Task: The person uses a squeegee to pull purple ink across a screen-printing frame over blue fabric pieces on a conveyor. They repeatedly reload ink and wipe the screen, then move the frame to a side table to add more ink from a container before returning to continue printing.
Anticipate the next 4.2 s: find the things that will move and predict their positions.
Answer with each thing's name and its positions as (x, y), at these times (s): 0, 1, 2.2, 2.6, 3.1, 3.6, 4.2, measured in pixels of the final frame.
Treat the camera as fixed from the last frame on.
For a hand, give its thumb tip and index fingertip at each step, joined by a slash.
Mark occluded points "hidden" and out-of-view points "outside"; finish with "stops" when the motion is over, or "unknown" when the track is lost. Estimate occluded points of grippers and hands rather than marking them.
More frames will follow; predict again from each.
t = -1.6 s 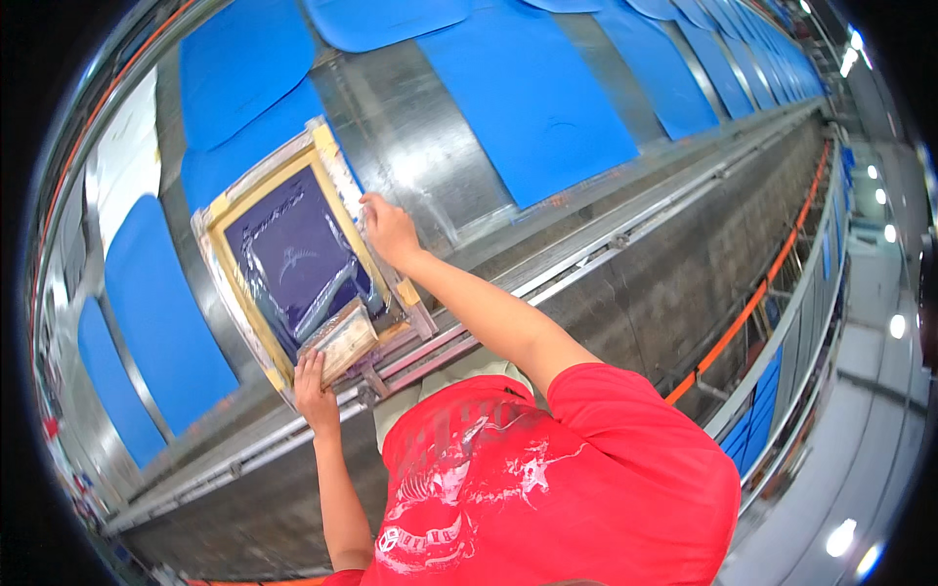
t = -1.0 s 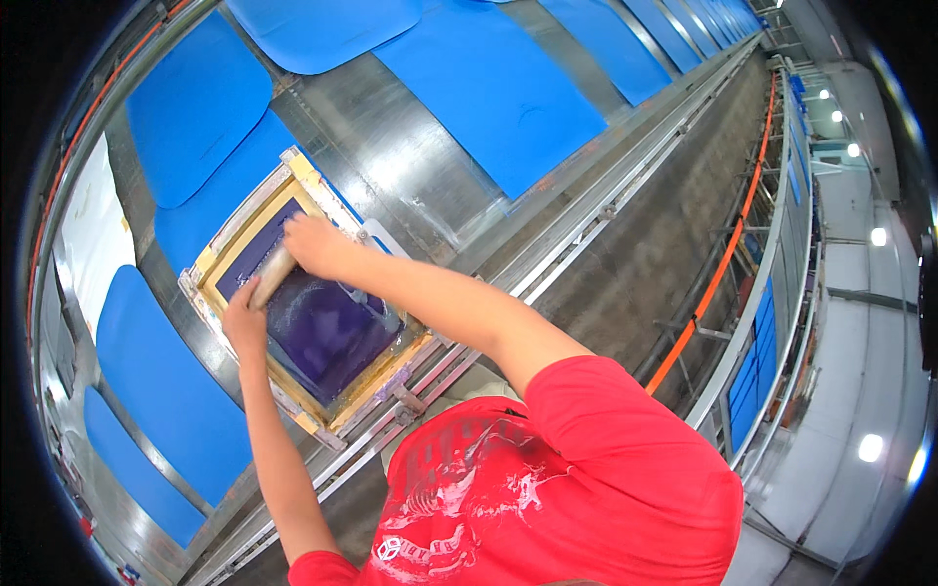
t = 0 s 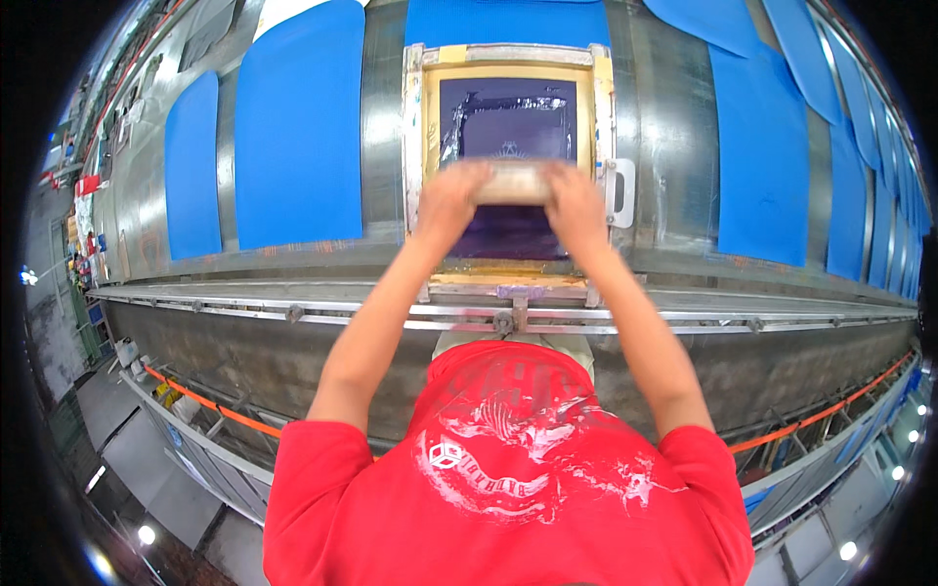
wooden screen-printing frame with purple mesh: (507, 168) (483, 174) (251, 205) (251, 205) (251, 205) (251, 205) (260, 205)
wooden squeegee: (511, 185) (497, 231) (296, 187) (292, 229) (287, 189) (281, 156) (271, 167)
left hand: (463, 190)/(489, 171) (460, 247)/(474, 220) (273, 197)/(283, 183) (272, 236)/(279, 222) (267, 196)/(276, 182) (263, 165)/(271, 152) (252, 184)/(258, 167)
right hand: (552, 198)/(544, 170) (603, 146)/(603, 143) (305, 177)/(316, 153) (319, 238)/(308, 217) (312, 195)/(300, 177) (303, 162)/(295, 145) (330, 177)/(343, 165)

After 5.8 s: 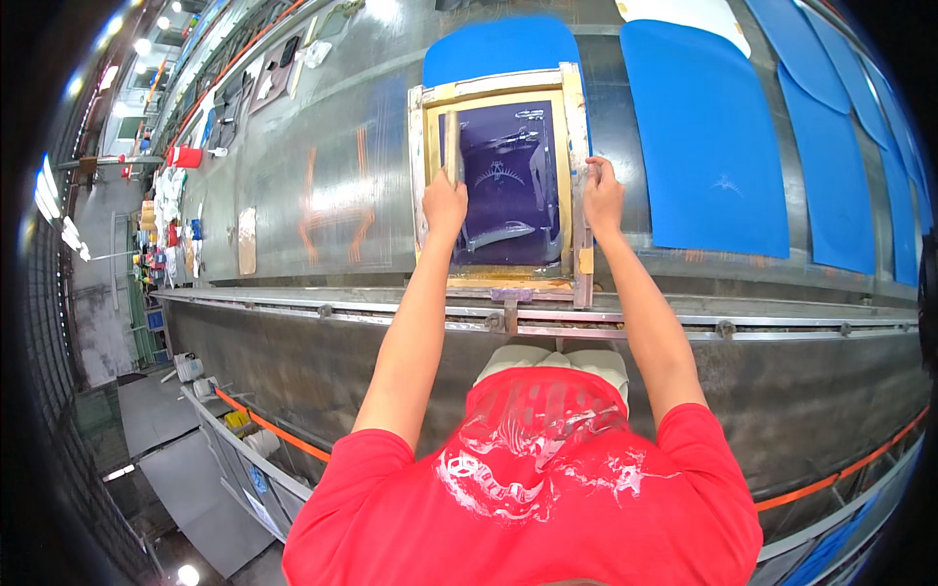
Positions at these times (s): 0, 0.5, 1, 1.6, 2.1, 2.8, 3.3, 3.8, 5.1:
wooden screen-printing frame with purple mesh: (501, 183) (492, 178) (481, 184) (459, 180) (459, 180) (459, 180) (457, 187) (436, 181) (341, 324)
wooden squeegee: (453, 158) (499, 175) (487, 236) (479, 228) (473, 207) (462, 228) (456, 157) (402, 234) (365, 375)
left hand: (458, 183)/(444, 171) (461, 192)/(482, 168) (460, 247)/(477, 232) (447, 232)/(463, 218) (440, 217)/(455, 201) (431, 233)/(445, 218) (428, 174)/(436, 153) (389, 257)/(381, 243) (370, 397)/(368, 396)
right hand: (592, 166)/(590, 163) (586, 163)/(583, 158) (575, 169)/(586, 159) (514, 244)/(504, 219) (516, 219)/(501, 196) (502, 242)/(488, 217) (539, 162)/(543, 160) (527, 156)/(526, 154) (368, 225)/(364, 231)

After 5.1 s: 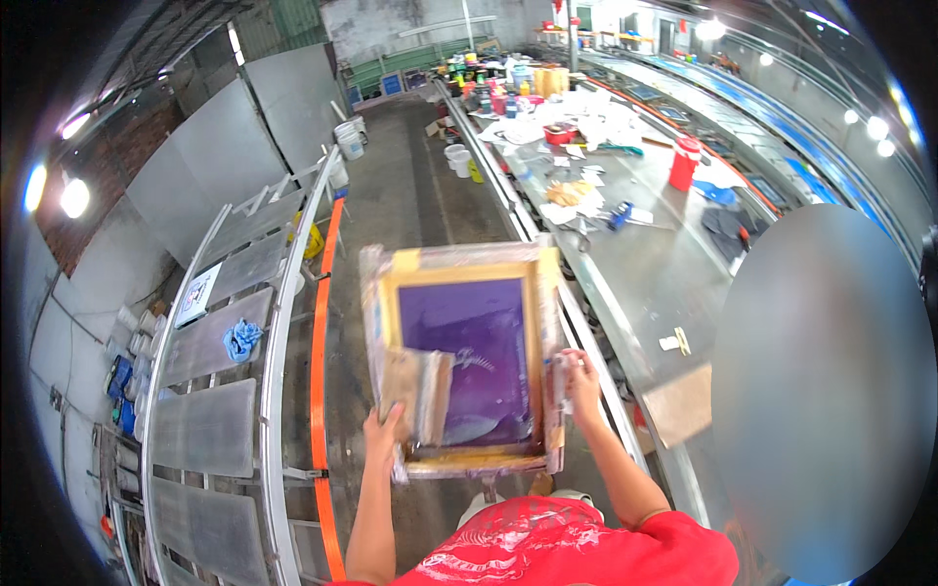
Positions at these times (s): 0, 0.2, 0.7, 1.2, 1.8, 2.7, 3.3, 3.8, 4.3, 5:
wooden screen-printing frame with purple mesh: (463, 359) (453, 529) (430, 410) (432, 317) (413, 252) (405, 214) (406, 193) (403, 180) (399, 173) (417, 161)
wooden squeegee: (418, 396) (416, 568) (386, 440) (409, 344) (395, 271) (393, 233) (392, 205) (393, 192) (389, 183) (407, 167)
left hand: (400, 406)/(394, 403) (409, 581)/(406, 574) (375, 451)/(378, 452) (399, 349)/(397, 356) (388, 270)/(387, 280) (389, 231)/(388, 239) (388, 202)/(387, 210) (389, 190)/(389, 197) (386, 182)/(386, 188) (404, 166)/(404, 170)
right hand: (570, 355)/(562, 353) (540, 491)/(533, 491) (508, 383)/(503, 383) (483, 289)/(481, 291) (447, 230)/(448, 232) (424, 198)/(424, 197) (426, 180)/(423, 186) (420, 168)/(422, 173) (414, 164)/(414, 167) (430, 152)/(429, 156)

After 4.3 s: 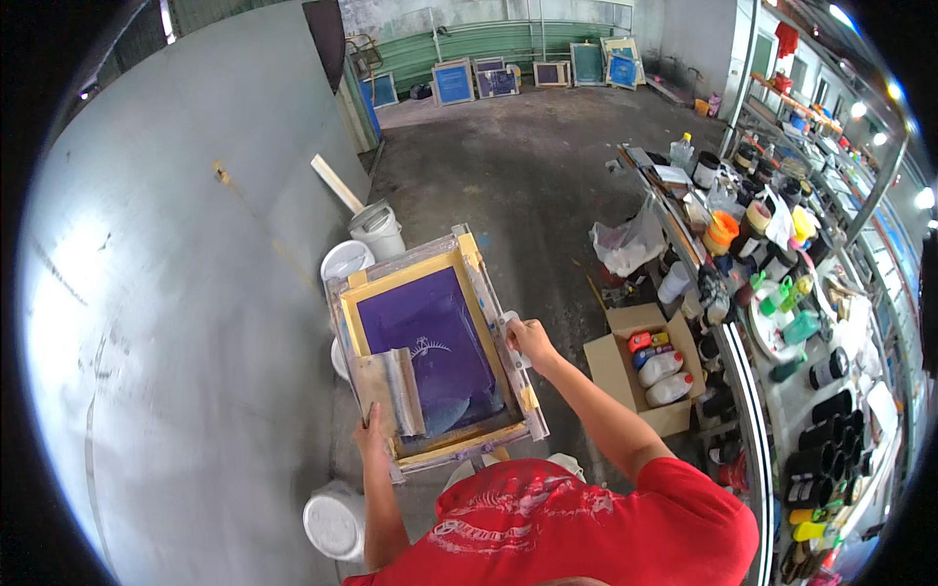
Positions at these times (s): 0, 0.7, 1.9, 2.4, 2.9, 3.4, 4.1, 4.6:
wooden screen-printing frame with purple mesh: (432, 355) (487, 196) (578, 130) (615, 148) (633, 167) (633, 180) (630, 188) (629, 190)
wooden squeegee: (390, 393) (449, 220) (548, 124) (602, 137) (629, 155) (634, 168) (594, 170) (616, 162)
left hand: (377, 409)/(376, 409) (440, 217)/(436, 227) (544, 116)/(540, 127) (600, 129)/(596, 136) (629, 147)/(626, 154) (630, 161)/(630, 166) (591, 165)/(596, 168) (608, 159)/(611, 160)
right hand: (509, 325)/(510, 348) (542, 180)/(534, 195) (603, 139)/(597, 143) (630, 163)/(624, 164) (634, 184)/(634, 188) (627, 194)/(628, 197) (626, 198)/(626, 202) (624, 202)/(625, 205)

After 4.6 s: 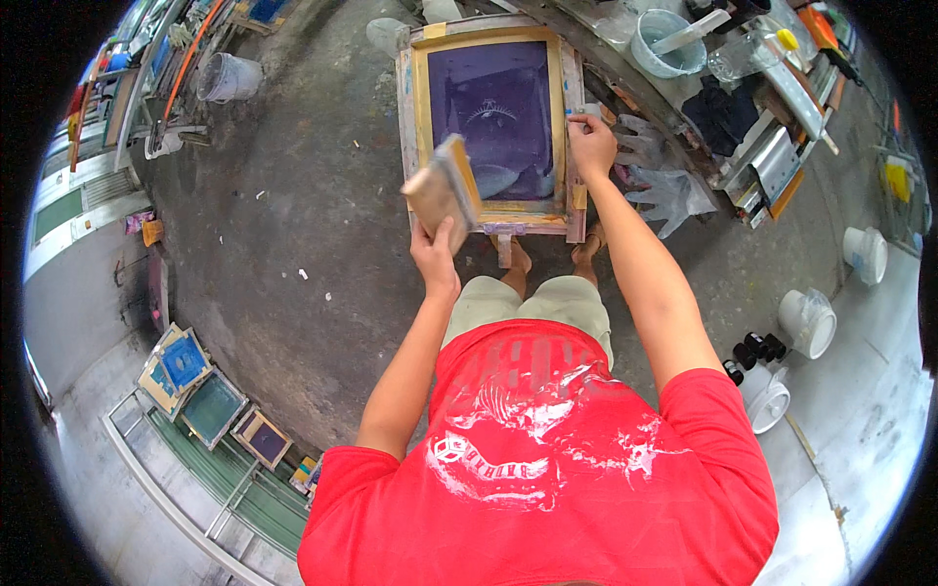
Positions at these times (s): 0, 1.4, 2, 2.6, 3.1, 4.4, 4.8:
wooden squeegee: (443, 193) (448, 151) (444, 106) (514, 113) (525, 163) (493, 199) (519, 229)
left hand: (449, 221)/(437, 211) (445, 165)/(438, 173) (450, 127)/(438, 118) (491, 113)/(509, 106) (504, 169)/(518, 156) (477, 205)/(490, 193) (510, 242)/(518, 227)

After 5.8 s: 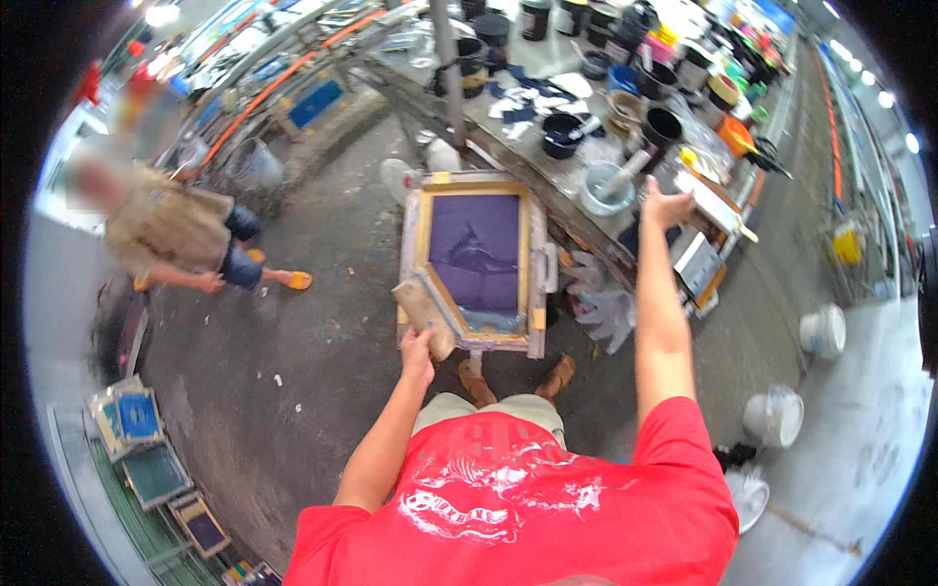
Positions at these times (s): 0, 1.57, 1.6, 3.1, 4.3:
wooden squeegee: (429, 312) (418, 289) (418, 290) (413, 286) (465, 281)
clear plastic bottle with yellow cap: hidden (555, 323) (554, 323) (591, 359) (581, 352)
left hand: (434, 330)/(429, 317) (423, 305)/(418, 300) (420, 306)/(415, 301) (418, 301)/(413, 296) (468, 301)/(463, 289)
right hand: (649, 175)/(694, 189) (552, 342)/(543, 311) (550, 340)/(541, 311) (578, 372)/(603, 343) (568, 367)/(593, 336)

